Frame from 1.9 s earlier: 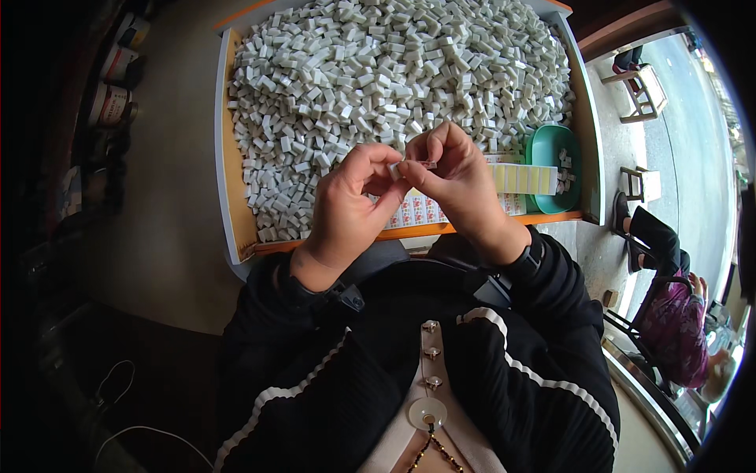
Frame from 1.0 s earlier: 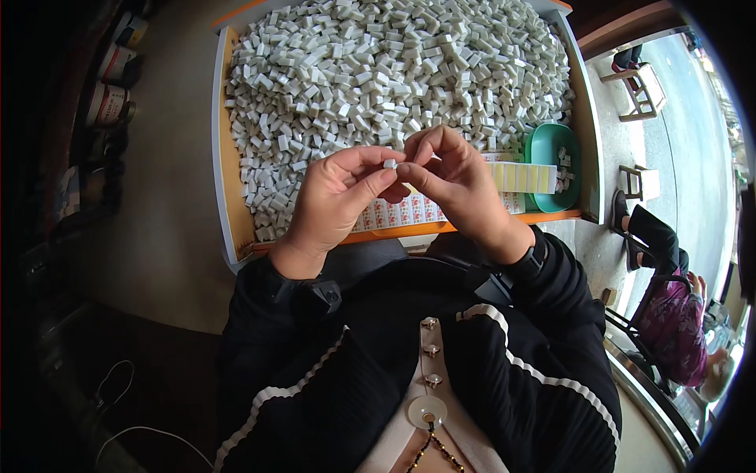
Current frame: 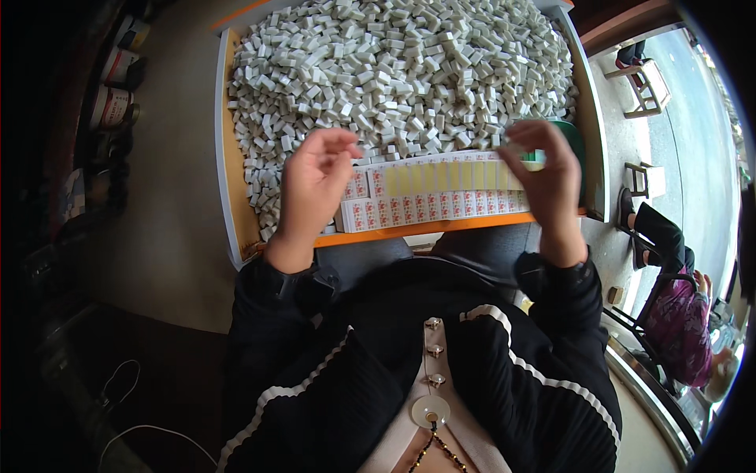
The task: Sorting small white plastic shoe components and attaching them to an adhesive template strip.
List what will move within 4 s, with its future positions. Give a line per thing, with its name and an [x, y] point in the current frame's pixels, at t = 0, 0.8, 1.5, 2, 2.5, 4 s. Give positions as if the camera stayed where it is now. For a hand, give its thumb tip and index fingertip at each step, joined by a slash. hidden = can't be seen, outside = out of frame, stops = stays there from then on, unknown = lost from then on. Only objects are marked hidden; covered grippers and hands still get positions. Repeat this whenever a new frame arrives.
yellow label backing strip: [458, 176] [457, 169] [458, 169] [458, 168] [490, 168] [490, 168]
small white plastic piece: hidden [361, 171] [358, 171] [358, 170] [372, 167] [386, 165]
left hand: [356, 164]/[360, 133] [364, 175]/[360, 173] [360, 175]/[360, 165] [360, 174]/[360, 165] [368, 167]/[376, 156] [375, 168]/[376, 136]
right hand: [503, 152]/[517, 139] [384, 185]/[378, 171] [401, 198]/[376, 169] [406, 199]/[378, 171] [408, 171]/[425, 158] [390, 176]/[412, 160]

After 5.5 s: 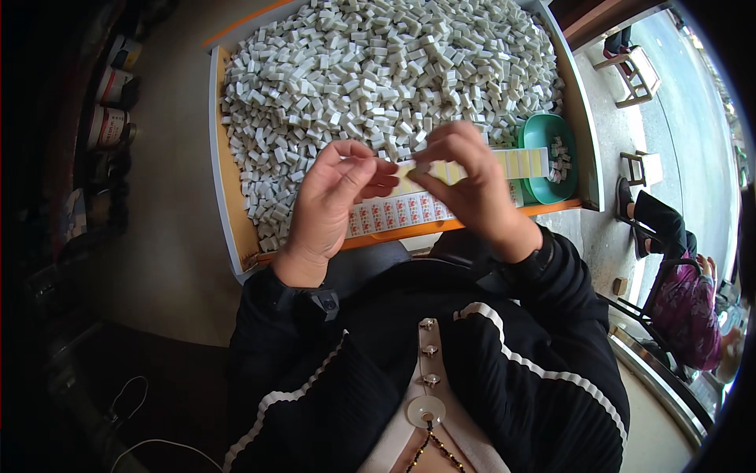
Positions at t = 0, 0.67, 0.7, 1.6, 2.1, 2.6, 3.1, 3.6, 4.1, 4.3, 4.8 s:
yellow label backing strip: [449, 173] [431, 174] [428, 175] [466, 76] [468, 86] [455, 8] [485, 27] stops
strip of red-printed labels: hidden hidden hidden [445, 169] [451, 161] [419, 165] [400, 199] [412, 192] stops
left hand: [370, 164]/[367, 156] [370, 196]/[367, 172] [371, 194]/[368, 172] [393, 191]/[390, 168] [398, 185]/[395, 173] [374, 199]/[366, 195] [360, 227]/[357, 220] [390, 203]/[387, 183] [439, 179]/[447, 169] [437, 181]/[443, 174] [435, 183]/[434, 176]
right hand: [425, 170]/[432, 157] [486, 184]/[488, 150] [479, 185]/[480, 151] [502, 88]/[515, 62] [468, 91]/[461, 67] [473, 57]/[469, 23] [444, 181]/[429, 158] [444, 187]/[443, 182] [455, 184]/[459, 187] [455, 184]/[461, 179] [460, 180]/[464, 178]

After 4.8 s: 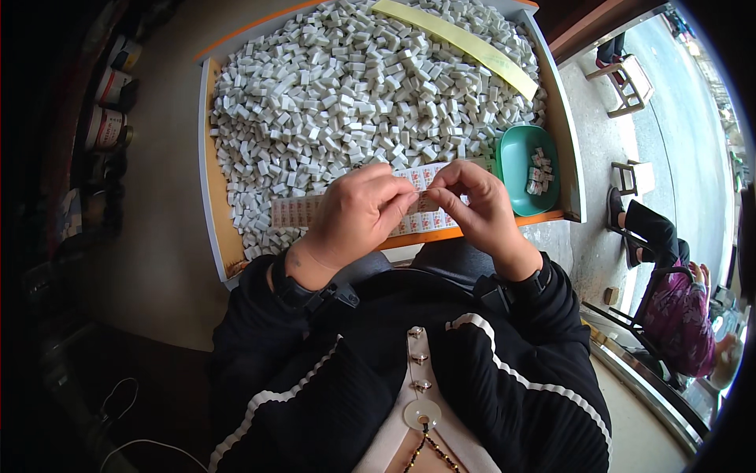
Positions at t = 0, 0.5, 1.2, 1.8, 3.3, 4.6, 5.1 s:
strip of red-printed labels: [384, 206] [377, 201] [392, 192] [384, 191] [414, 186] [345, 204] [372, 194]
left hand: [406, 196]/[406, 190] [295, 207]/[285, 216] [312, 200]/[291, 216] [329, 213]/[314, 192] [395, 171]/[389, 166] [412, 191]/[410, 172] [400, 171]/[402, 167]
right hand: [433, 193]/[438, 191] [463, 178]/[471, 175] [468, 188]/[470, 173] [462, 189]/[465, 160] [447, 180]/[448, 169] [437, 188]/[436, 175] [440, 180]/[456, 173]

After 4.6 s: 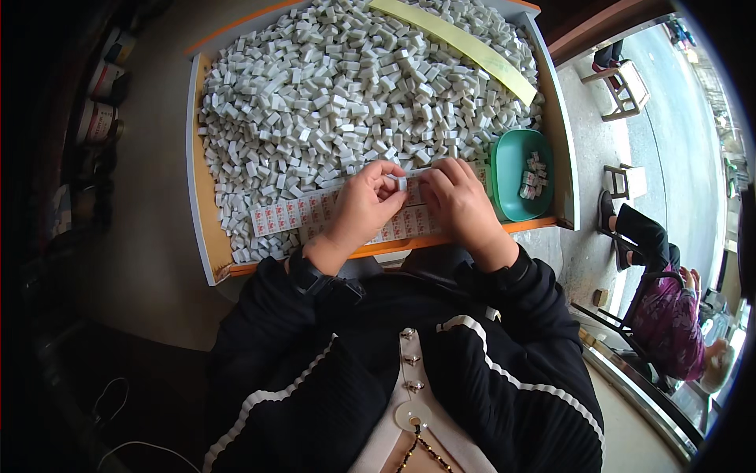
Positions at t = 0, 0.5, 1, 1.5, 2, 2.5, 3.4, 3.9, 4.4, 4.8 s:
strip of red-printed labels: [337, 207] [364, 199] [364, 199] [364, 199] [364, 199] [364, 199] [364, 199] [364, 199] [312, 210] [315, 208]
left hand: [405, 194]/[403, 175] [394, 175]/[395, 170] [392, 196]/[396, 167] [402, 188]/[400, 167] [392, 182]/[404, 169] [396, 187]/[399, 159] [339, 125]/[333, 120] [330, 114]/[322, 105] [393, 187]/[392, 177] [393, 191]/[398, 181]
right hand: [431, 192]/[429, 179] [434, 186]/[451, 179] [408, 188]/[437, 176] [408, 190]/[437, 178] [403, 184]/[422, 174] [402, 192]/[405, 174] [423, 184]/[422, 168] [420, 191]/[418, 173] [415, 192]/[414, 181] [419, 200]/[410, 183]

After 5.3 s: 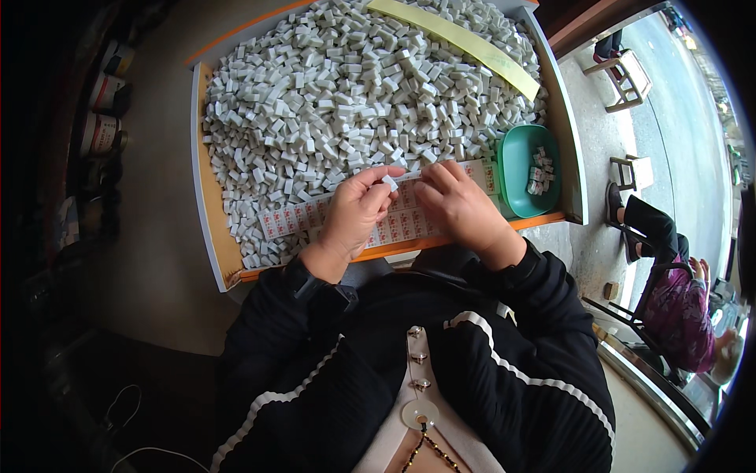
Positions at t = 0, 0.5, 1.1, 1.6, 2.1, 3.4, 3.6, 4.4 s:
small white plastic piece: [390, 182] [397, 184] [393, 188] [399, 189] [399, 182] [403, 210] hidden hidden
left hand: [389, 188]/[401, 173] [391, 184]/[396, 175] [391, 190]/[394, 175] [392, 201]/[397, 177] [398, 187]/[395, 177] [399, 235]/[426, 158] [386, 208]/[403, 180] [372, 171]/[374, 166]
right hand: [428, 204]/[416, 184] [430, 202]/[420, 184] [429, 199]/[444, 184] [407, 197]/[437, 180] [408, 197]/[433, 184] [387, 222]/[406, 191] [397, 207]/[416, 183] [412, 191]/[411, 180]

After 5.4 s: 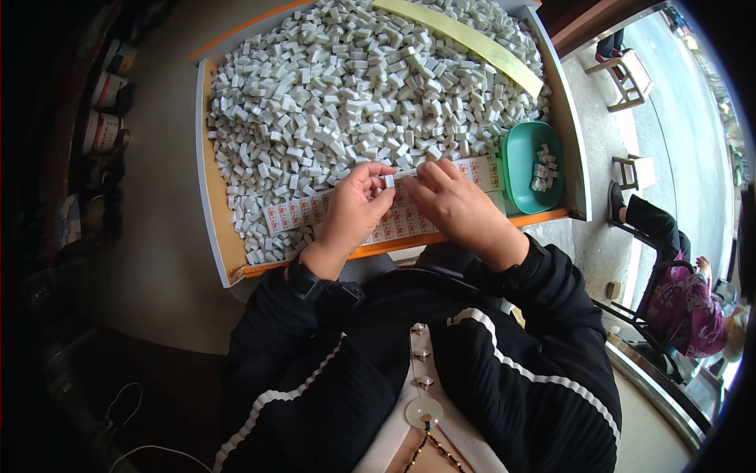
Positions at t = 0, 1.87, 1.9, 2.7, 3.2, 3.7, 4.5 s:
strip of red-printed labels: [397, 189] [314, 214] [314, 214] [314, 214] [314, 214] [314, 214] hidden
small white plastic piece: [389, 181] [404, 187] [402, 185] [398, 178] [402, 176] [399, 181] [513, 141]
left hand: [394, 191]/[396, 173] [406, 203]/[407, 173] [406, 202]/[406, 172] [389, 190]/[405, 169] [392, 208]/[413, 163] [398, 188]/[395, 167] [506, 148]/[515, 147]
right hand: [424, 205]/[408, 181] [409, 194]/[434, 181] [409, 195]/[433, 181] [404, 187]/[419, 176] [402, 190]/[415, 174] [409, 191]/[417, 172] [420, 190]/[423, 165]

